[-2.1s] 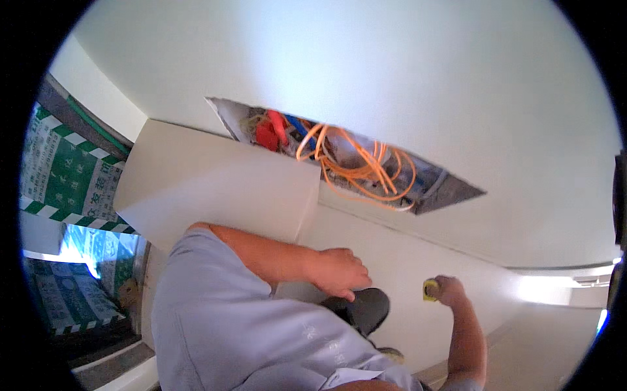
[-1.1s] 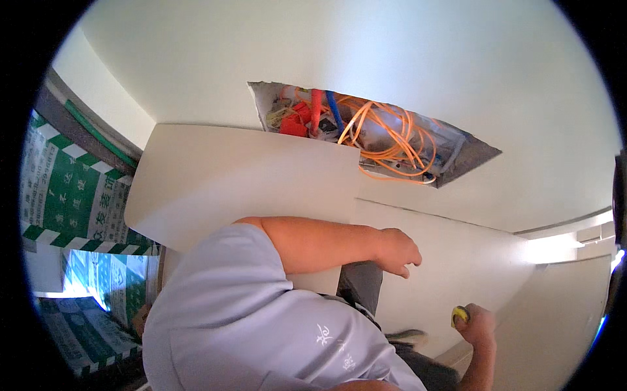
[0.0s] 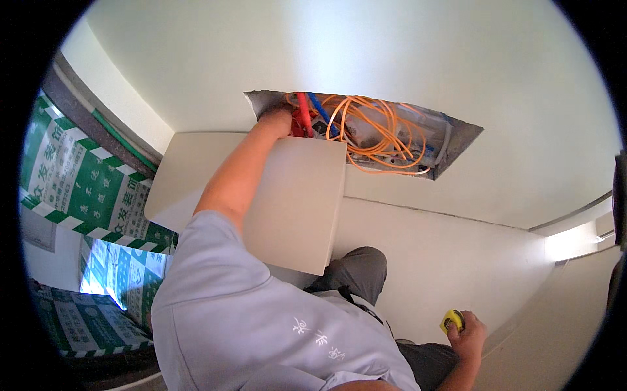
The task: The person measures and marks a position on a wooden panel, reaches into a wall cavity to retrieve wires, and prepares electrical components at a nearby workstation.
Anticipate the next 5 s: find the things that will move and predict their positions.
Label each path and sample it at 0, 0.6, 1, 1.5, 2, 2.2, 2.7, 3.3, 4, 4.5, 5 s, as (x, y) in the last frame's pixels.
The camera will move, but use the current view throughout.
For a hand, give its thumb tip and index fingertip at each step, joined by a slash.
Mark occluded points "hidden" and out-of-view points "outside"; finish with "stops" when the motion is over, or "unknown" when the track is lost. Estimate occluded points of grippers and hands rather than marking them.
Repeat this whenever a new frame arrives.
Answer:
bunch of red covers and gray plates: (296, 125) (298, 129) (295, 132) (295, 132) (290, 129) (289, 127) (290, 126) (292, 125) (289, 122) (302, 156) (309, 172)
left hand: (284, 125)/(289, 117) (302, 136)/(302, 122) (305, 135)/(302, 122) (300, 113)/(293, 104) (289, 104)/(284, 97) (289, 100)/(285, 90) (289, 106)/(281, 87) (282, 112)/(276, 102) (278, 124)/(268, 113) (279, 165)/(283, 150) (301, 185)/(297, 149)

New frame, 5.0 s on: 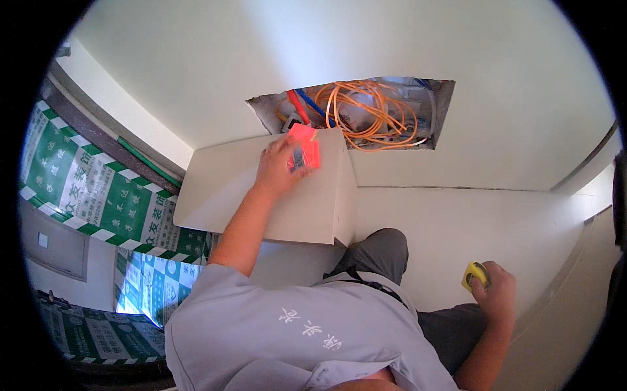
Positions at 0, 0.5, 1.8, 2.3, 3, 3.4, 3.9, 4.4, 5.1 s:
yellow tape measure: (475, 276) (476, 275) (467, 258) (425, 288) stops
bunch of red covers and gray plates: (303, 148) (303, 144) (205, 186) (188, 176) (252, 173) (369, 191) (410, 209) (424, 213) (433, 230)
red square plastic cover: hidden (308, 163) (297, 161) (297, 161) (297, 161) (297, 161) (297, 161) (297, 161) (327, 164)
frayed pale yellow string: hidden hidden (255, 170) (249, 165) (215, 191) (250, 172) stops
left hand: (309, 172)/(300, 141) (313, 154)/(300, 118) (189, 173)/(201, 168) (172, 181)/(181, 174) (229, 163)/(243, 150) (358, 167)/(355, 165) (396, 171)/(404, 181) (369, 174)/(367, 157) (336, 181)/(325, 141)
right hand: (476, 280)/(485, 269) (478, 279)/(486, 267) (464, 259)/(470, 257) (425, 290)/(430, 289) (405, 193)/(403, 194) (373, 196)/(371, 191) (393, 228)/(414, 208) (425, 227)/(428, 207) (437, 236)/(439, 227)

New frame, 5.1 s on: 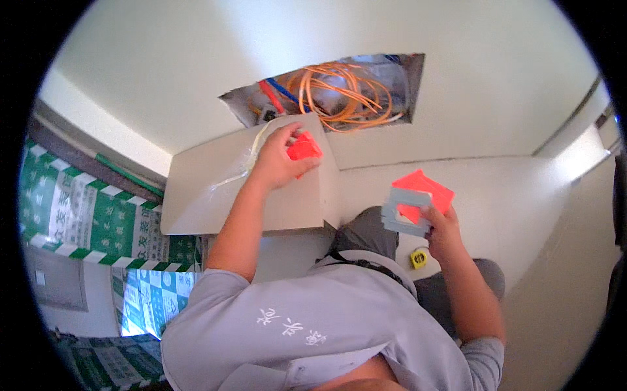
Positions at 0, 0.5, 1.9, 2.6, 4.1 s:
bunch of red covers and gray plates: (418, 200) (419, 206) (437, 199) (430, 200) (425, 205)
red square plastic cover: (304, 149) (400, 215) (424, 210) (417, 211) (410, 219)
white switch panel with yellow wires: (267, 114) (267, 114) hidden (264, 120) (296, 140)
frayed pale yellow string: (248, 159) (315, 171) (321, 166) stops
left hand: (315, 164)/(299, 127) (407, 238)/(408, 191) (259, 114)/(261, 105) (256, 132)/(255, 128) (280, 151)/(282, 146)
right hand: (424, 205)/(424, 196) (409, 217)/(410, 203) (439, 214)/(442, 198) (431, 216)/(434, 198) (426, 222)/(427, 203)

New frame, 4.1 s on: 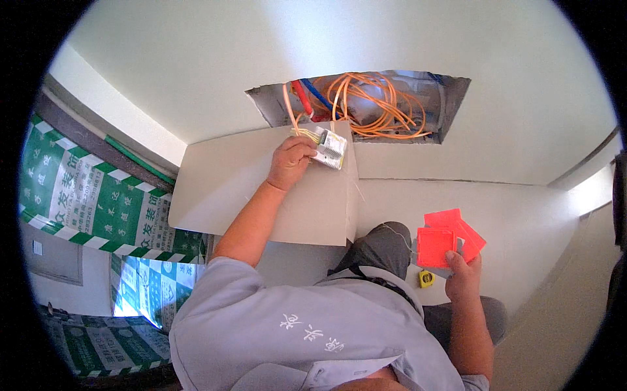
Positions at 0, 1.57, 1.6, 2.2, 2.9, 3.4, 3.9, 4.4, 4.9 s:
bunch of red covers and gray plates: (451, 236) (461, 240) (463, 241) (442, 216) (465, 224) (463, 221) (459, 220) stops
white switch panel with yellow wires: (328, 148) (457, 240) (458, 241) (465, 246) (485, 226) (478, 211) stops
frayed pale yellow string: (354, 182) (354, 182) (354, 182) (354, 182) (290, 152) (284, 159) (292, 116) hidden hidden
left hand: (309, 156)/(313, 151) (434, 209)/(430, 202) (435, 209)/(431, 201) (452, 228)/(455, 197) (275, 149)/(274, 143) (281, 136)/(278, 134) (261, 87)/(264, 85) (275, 96)/(273, 94) (286, 110)/(280, 101)
right hand: (449, 254)/(452, 234) (461, 239)/(450, 238) (459, 240)/(449, 239) (463, 245)/(461, 240) (482, 249)/(479, 242) (482, 243)/(477, 239) (478, 241)/(472, 238) stops

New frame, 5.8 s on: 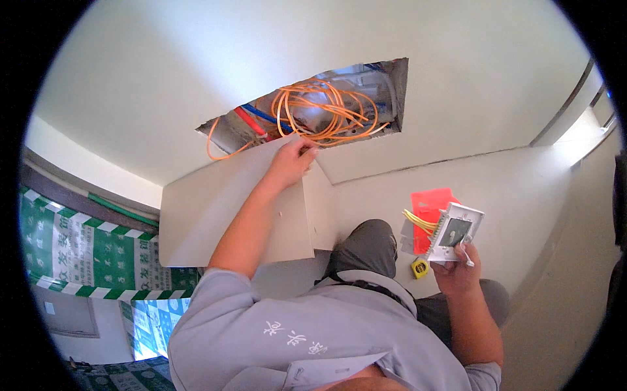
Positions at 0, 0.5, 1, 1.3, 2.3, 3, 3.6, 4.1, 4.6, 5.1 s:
bunch of red covers and gray plates: (428, 215) (434, 217) (430, 212) (427, 209) (430, 207) stops
white switch panel with yellow wires: (455, 233) (451, 238) (446, 236) stops
clear plastic bags of parts: hidden hidden (359, 103) (359, 103) (359, 103) (373, 108) (368, 111) (404, 69) (351, 173) (342, 159)
coil of orange cable: (325, 112) (327, 112) (311, 126) (312, 129) (312, 127) (316, 123) (322, 128) (355, 128) (312, 120) (309, 114)
left hand: (316, 152)/(313, 148) (347, 109)/(346, 101) (313, 104)/(315, 94) (317, 104)/(318, 97) (349, 111)/(348, 92) (361, 106)/(364, 99) (348, 102)/(358, 96) (383, 44)/(384, 35) (356, 160)/(354, 148) (344, 136)/(342, 130)
right hand: (458, 242)/(450, 237) (459, 246)/(451, 232) (454, 247)/(445, 227) (452, 247)/(443, 226) (451, 249)/(441, 225) (447, 250)/(437, 226) (450, 250)/(440, 223) stops

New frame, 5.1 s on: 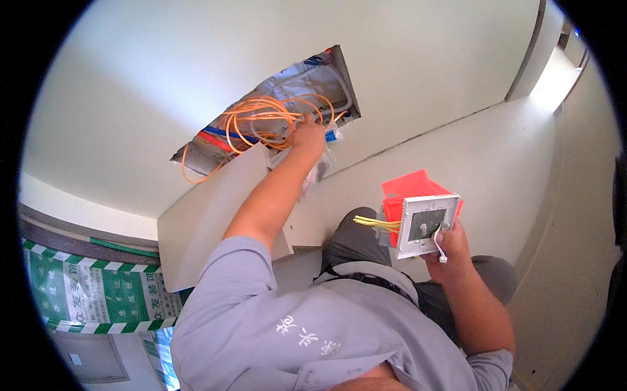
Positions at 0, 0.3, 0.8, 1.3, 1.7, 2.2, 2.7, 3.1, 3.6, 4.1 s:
bunch of red covers and gray plates: (406, 193) (403, 191) (400, 193) (449, 194) (480, 196) (472, 180) (437, 266) outside hidden hidden
white switch panel with yellow wires: (427, 226) (425, 226) (426, 226) (473, 220) (504, 220) (488, 203) (440, 300) outside hidden hidden
clear plastic bags of parts: (318, 159) (313, 166) (343, 203) (304, 200) (301, 199) (298, 207) (297, 207) (336, 217) (407, 206) (546, 190)
left hand: (316, 136)/(315, 130) (310, 141)/(313, 139) (342, 206)/(348, 201) (281, 219)/(294, 214) (278, 226)/(290, 220) (277, 233)/(288, 226) (280, 227)/(289, 226) (326, 203)/(333, 199) (408, 189)/(420, 186) (538, 167)/(540, 168)
right hand: (436, 238)/(424, 211) (434, 237)/(420, 210) (440, 234)/(418, 208) (484, 226)/(467, 209) (508, 226)/(497, 212) (496, 202)/(481, 195) (453, 302)/(445, 287) outside unknown

